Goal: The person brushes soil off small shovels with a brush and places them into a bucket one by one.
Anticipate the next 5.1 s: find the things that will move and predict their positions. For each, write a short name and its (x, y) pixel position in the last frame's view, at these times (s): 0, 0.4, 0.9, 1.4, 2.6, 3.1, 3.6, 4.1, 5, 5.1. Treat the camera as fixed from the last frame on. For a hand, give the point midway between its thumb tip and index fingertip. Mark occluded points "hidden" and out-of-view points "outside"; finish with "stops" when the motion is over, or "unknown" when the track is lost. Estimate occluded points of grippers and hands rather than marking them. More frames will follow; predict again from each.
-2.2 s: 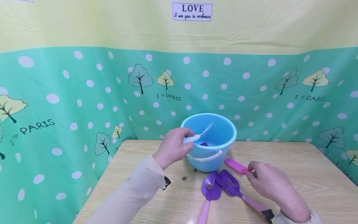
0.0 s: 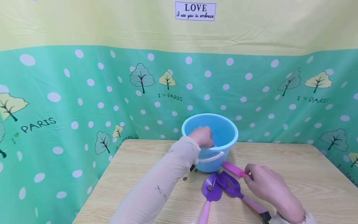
left hand: (208, 144) (211, 142) (210, 141) (207, 147) (208, 193) (209, 204) (208, 211) (209, 211) (203, 215) (203, 216)

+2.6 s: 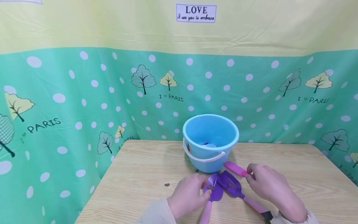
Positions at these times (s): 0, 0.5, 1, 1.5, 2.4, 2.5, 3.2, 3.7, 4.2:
pointed purple shovel with pink handle: (211, 200) (211, 200) (211, 200) (211, 200) (207, 201) (207, 201) (198, 197) (193, 196) (191, 197)
pink brush: (242, 172) (241, 172) (241, 172) (241, 173) (240, 173) (240, 173) (230, 180) (218, 182) (204, 188)
left hand: (209, 192) (209, 203) (208, 210) (209, 210) (204, 214) (204, 215) (194, 210) (189, 208) (183, 208)
right hand: (247, 178) (247, 178) (246, 178) (246, 178) (245, 180) (245, 180) (235, 186) (223, 187) (209, 193)

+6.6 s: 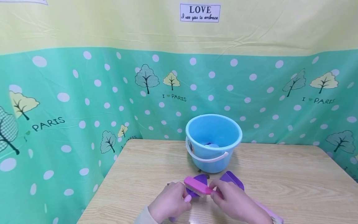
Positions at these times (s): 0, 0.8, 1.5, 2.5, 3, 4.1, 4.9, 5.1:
pointed purple shovel with pink handle: (190, 196) (191, 198) (191, 198) (191, 193) (190, 192) (188, 188) stops
pink brush: (204, 189) (211, 181) (216, 180) (225, 179) (220, 180) (201, 184) (206, 179) (207, 179)
left hand: (183, 209) (184, 209) (183, 211) (186, 202) (183, 202) (185, 196) stops
right hand: (207, 195) (215, 189) (220, 188) (230, 187) (223, 188) (205, 191) (209, 187) (209, 187)

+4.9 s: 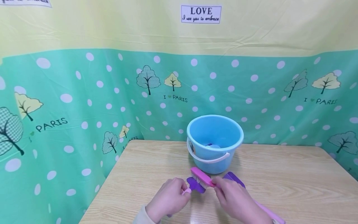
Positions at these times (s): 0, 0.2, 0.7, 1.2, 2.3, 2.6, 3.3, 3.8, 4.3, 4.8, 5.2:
pink brush: (207, 180) (208, 180) (211, 180) (207, 179) (207, 179) (210, 179) (209, 179) (202, 183) (206, 179) (212, 177) (216, 178)
right hand: (210, 188) (211, 188) (214, 188) (211, 186) (211, 188) (213, 186) (212, 186) (206, 190) (209, 187) (215, 185) (219, 185)

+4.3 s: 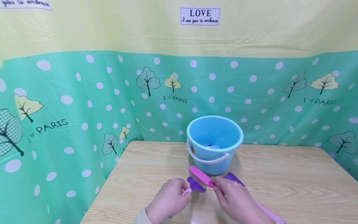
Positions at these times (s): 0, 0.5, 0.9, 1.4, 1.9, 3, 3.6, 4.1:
pointed purple shovel with pink handle: (191, 189) (191, 189) (191, 189) (187, 184) (181, 178) (167, 152) (185, 134) (202, 132)
pink brush: (206, 180) (212, 177) (216, 178) (226, 180) (238, 177) (255, 167) stops
left hand: (187, 198) (187, 197) (188, 197) (184, 191) (178, 184) (162, 158) (178, 140) (195, 137)
right hand: (209, 187) (215, 186) (219, 186) (229, 189) (243, 184) (261, 173) (258, 175) (259, 175)

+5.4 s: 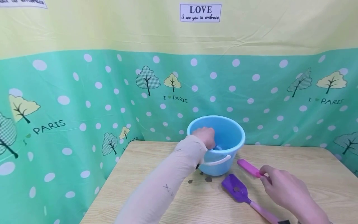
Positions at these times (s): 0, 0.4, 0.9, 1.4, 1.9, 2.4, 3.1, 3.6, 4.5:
pink brush: (254, 171) (255, 171) (258, 169) (264, 167) (268, 165) stops
left hand: (211, 144) (210, 145) (205, 137) (207, 152) (218, 182) (233, 201) (251, 209) (249, 214) (261, 211)
right hand: (261, 178) (261, 178) (264, 176) (269, 174) (275, 172) stops

